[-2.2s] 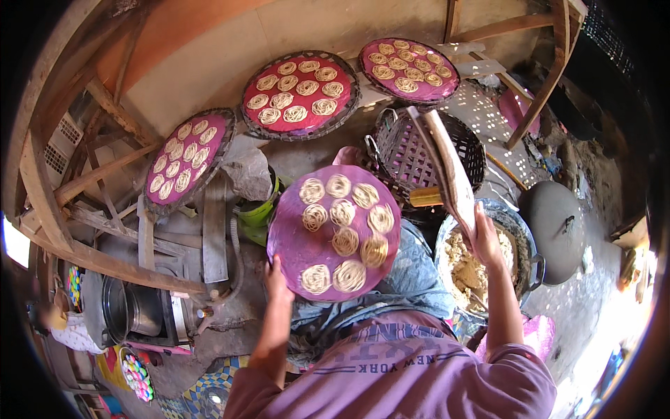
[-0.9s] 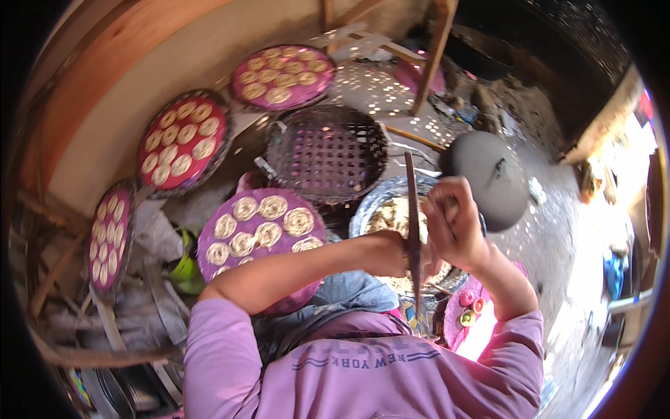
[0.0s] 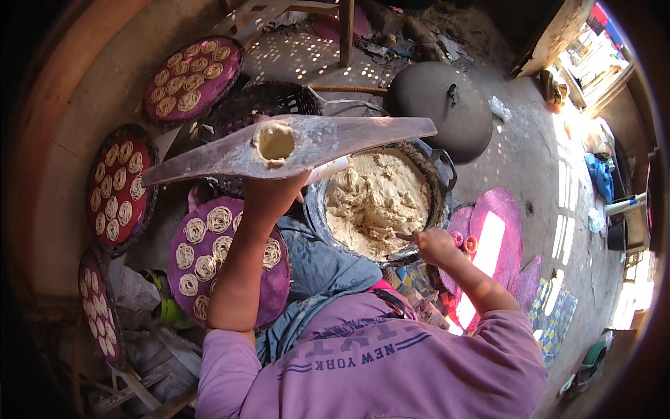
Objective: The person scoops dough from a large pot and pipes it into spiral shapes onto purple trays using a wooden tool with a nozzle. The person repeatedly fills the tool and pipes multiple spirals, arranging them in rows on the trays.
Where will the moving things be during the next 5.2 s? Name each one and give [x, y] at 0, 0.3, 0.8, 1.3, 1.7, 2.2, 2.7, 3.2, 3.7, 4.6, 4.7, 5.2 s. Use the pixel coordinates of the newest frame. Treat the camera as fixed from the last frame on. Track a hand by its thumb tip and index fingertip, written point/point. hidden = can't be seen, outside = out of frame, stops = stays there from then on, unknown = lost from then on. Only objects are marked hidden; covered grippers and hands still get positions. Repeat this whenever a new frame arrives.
wooden press barrel with brass nozzle: [277, 147] [304, 184] [330, 145] [343, 174] [306, 144] [311, 132] [287, 102] [199, 226] [287, 292] [221, 268] [220, 267] [234, 261]
wooden press plunger with white piston: [319, 173] [325, 226] [286, 195] [249, 165] [224, 179] [233, 185] [283, 161] [335, 198] [251, 275] [207, 249] [205, 246] [224, 243]
wooden-handled dough spatula: [403, 237] [395, 248] [430, 251] [423, 181] [444, 174] [434, 181] [411, 229] hidden hidden [391, 271] stops
left hand: [312, 155]/[293, 134] [334, 196]/[319, 173] [347, 157]/[339, 132] [363, 165]/[355, 155] [331, 146]/[319, 143] [336, 136]/[322, 129] [312, 103]/[302, 91] [221, 213]/[209, 200] [317, 303]/[307, 270] [147, 258]/[153, 250] [143, 257]/[150, 250] [155, 251]/[161, 251]
right hand: [420, 243]/[414, 239] [405, 252]/[397, 250] [448, 258]/[441, 251] [446, 192]/[433, 173] [465, 201]/[452, 178] [447, 192]/[441, 174] [412, 227]/[416, 211] [362, 194]/[328, 229] [297, 305]/[277, 252] [231, 248]/[258, 257] [229, 245]/[259, 253] [236, 209]/[253, 249]

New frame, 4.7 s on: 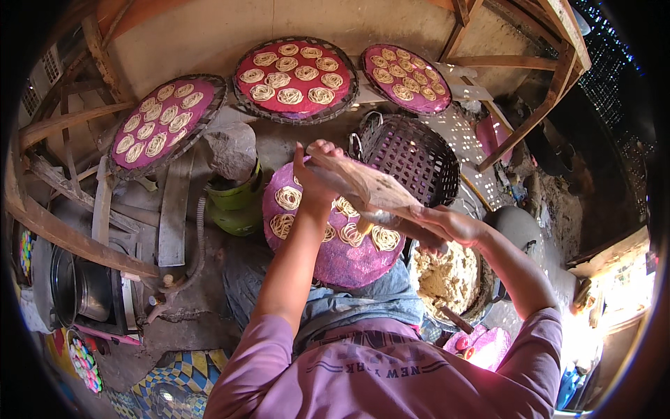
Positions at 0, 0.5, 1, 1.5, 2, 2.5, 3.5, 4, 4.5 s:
wooden press barrel with brass nozzle: [368, 213] [378, 219] [367, 208] [377, 237] [386, 249] [385, 242] [304, 289] [316, 286] [311, 287]
wooden press plunger with white piston: [377, 189] [386, 201] [358, 180] [386, 219] [395, 229] [384, 221] [292, 315] [303, 312] [302, 312]
left hand: [291, 138]/[314, 141] [301, 146]/[315, 153] [271, 146]/[275, 151] [302, 166]/[325, 173] [308, 171]/[329, 182] [295, 173]/[305, 183] [132, 224]/[177, 293] [144, 217]/[191, 287] [143, 221]/[192, 287]
right hand: [413, 206]/[402, 231] [435, 191]/[398, 225] [387, 200]/[364, 218] [422, 222]/[412, 261] [430, 232]/[424, 266] [395, 246]/[373, 253] [370, 244]/[372, 239] [370, 243]/[371, 240] [374, 247]/[374, 245]

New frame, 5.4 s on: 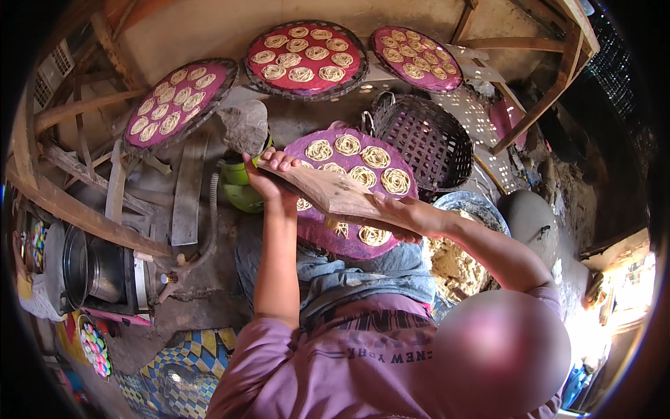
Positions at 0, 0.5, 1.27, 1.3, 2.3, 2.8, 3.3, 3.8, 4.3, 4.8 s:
wooden press barrel with brass nozzle: [333, 215] [352, 219] [316, 210] [309, 213] [311, 252] hidden hidden hidden hidden hidden
wooden press plunger with white piston: [337, 195] [353, 199] [311, 188] [302, 189] [332, 268] [324, 271] [317, 280] [292, 284] [292, 285] [358, 208]
round pink tray mat: [500, 342] [500, 342] [500, 342] [500, 342] [500, 342] [510, 343] [511, 179] [372, 147] [345, 193] [347, 191]
left hand: [247, 157]/[268, 164] [265, 155]/[281, 166] [208, 156]/[217, 173] [197, 156]/[208, 174] [304, 151]/[315, 201] [284, 155]/[298, 201] [246, 187]/[279, 233] [211, 211]/[243, 248] [211, 211]/[244, 246] [224, 119]/[266, 151]
right hand: [382, 195]/[381, 231] [400, 199]/[406, 237] [359, 238]/[350, 226] [360, 234]/[352, 222] [465, 348]/[465, 349] [503, 356]/[506, 354] [498, 160]/[487, 145] [464, 140]/[457, 134] [415, 200]/[418, 192] [421, 221]/[391, 230]

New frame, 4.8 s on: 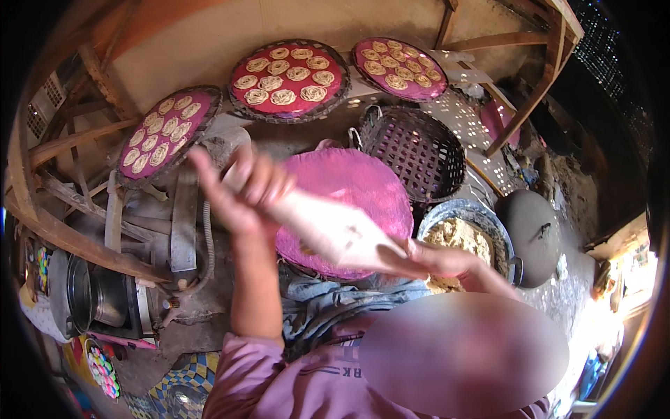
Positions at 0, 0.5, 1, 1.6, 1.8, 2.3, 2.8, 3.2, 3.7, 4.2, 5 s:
wooden press barrel with brass nozzle: hidden [385, 227] [402, 231] [399, 238] [393, 232] [418, 253] [443, 275] [468, 262] [456, 221] [479, 217] [503, 195]
wooden press plunger with white piston: [337, 233] [392, 210] [409, 211] [391, 216] [384, 209] [377, 194] [437, 268] [509, 261] [499, 263] [469, 256] [467, 202]
left hand: [201, 155]/[242, 184] [304, 153]/[329, 166] [326, 154]/[343, 172] [312, 164]/[319, 181] [298, 161]/[311, 177] [264, 105]/[289, 129] [447, 296]/[446, 292] [456, 283]/[450, 281] [469, 240]/[473, 222] [488, 238]/[488, 219] [506, 213]/[512, 193]
right hand: [404, 241]/[379, 250] [421, 210]/[425, 248] [443, 216]/[437, 242] [425, 215]/[394, 237] [408, 225]/[389, 239] [424, 210]/[406, 199] [476, 238]/[453, 240] [506, 231]/[510, 208] [527, 275]/[525, 267] [467, 309]/[465, 309] [466, 325]/[461, 321]

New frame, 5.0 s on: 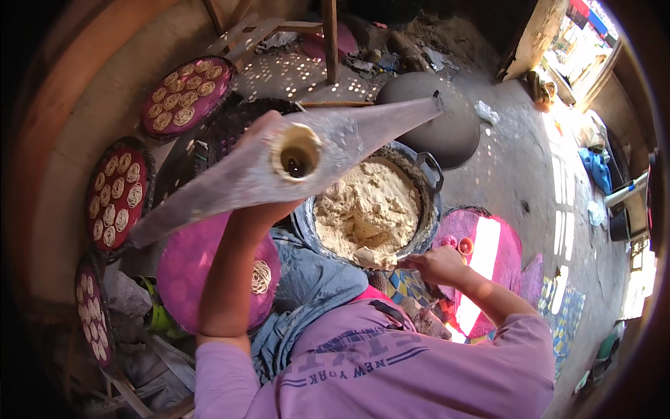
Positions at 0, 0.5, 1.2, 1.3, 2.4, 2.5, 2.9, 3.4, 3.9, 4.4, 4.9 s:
wooden press barrel with brass nozzle: [296, 157] [312, 183] [343, 173] [341, 172] [321, 143] [303, 134] [167, 120] [236, 267] [259, 282] [217, 227] [227, 223]
wooden press plunger with white piston: [276, 193] [252, 162] [252, 173] [250, 172] [257, 196] [235, 193] [271, 200] [288, 188] [224, 260] [220, 182] [220, 199]
wooden-handled dough spatula: [398, 263] [425, 178] [396, 168] [393, 169] [395, 165] [387, 188] [378, 209] [365, 237] [352, 263] stops
left hand: [320, 169]/[302, 146] [343, 169]/[330, 155] [355, 161]/[341, 152] [354, 162]/[341, 153] [341, 139]/[337, 135] [312, 126]/[310, 122] [180, 136]/[181, 136] [247, 274]/[232, 256] [293, 308]/[285, 269] [117, 191]/[137, 159] [148, 215]/[159, 204]
right hand: [414, 265]/[408, 262] [440, 186]/[431, 179] [427, 177]/[415, 163] [418, 181]/[408, 166] [401, 180]/[403, 171] [401, 202]/[403, 195] [366, 218]/[344, 207] [301, 203]/[281, 196] [269, 309]/[237, 236] [264, 162]/[277, 225] [235, 181]/[259, 214]

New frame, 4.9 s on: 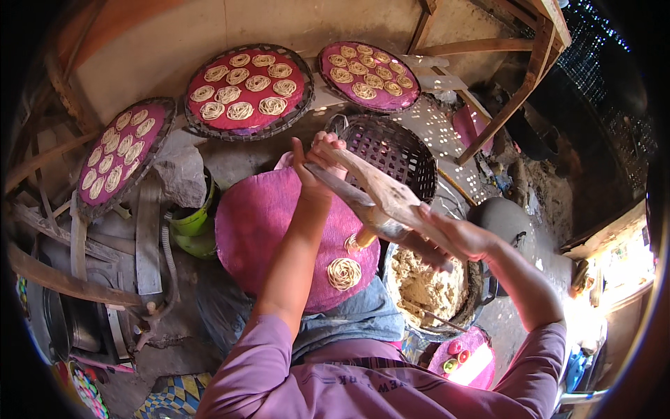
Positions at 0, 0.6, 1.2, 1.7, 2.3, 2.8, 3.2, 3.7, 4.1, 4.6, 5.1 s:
wooden press barrel with brass nozzle: [377, 217] [384, 222] [369, 206] [359, 193] [370, 194] [354, 181] [338, 170] [332, 166] [338, 178] [328, 170] [302, 167]
wooden press plunger with white piston: [389, 195] [400, 202] [374, 181] [366, 172] [379, 176] [354, 161] [345, 151] [336, 148] [343, 161] [328, 151] [305, 150]
left hand: [290, 136]/[318, 142] [299, 144]/[324, 144] [263, 129]/[283, 129] [271, 127]/[297, 133] [280, 128]/[304, 132] [255, 133]/[277, 136] [245, 110]/[276, 110] [238, 117]/[267, 112] [251, 127]/[270, 126] [227, 133]/[246, 130] [216, 126]/[240, 118]
right hand: [427, 198]/[405, 231] [442, 195]/[404, 228] [391, 211]/[372, 214] [397, 178]/[391, 219] [424, 164]/[396, 202] [368, 187]/[355, 195] [379, 158]/[370, 192] [363, 152]/[374, 187] [387, 145]/[365, 182] [342, 179]/[334, 193] [327, 147]/[337, 178]

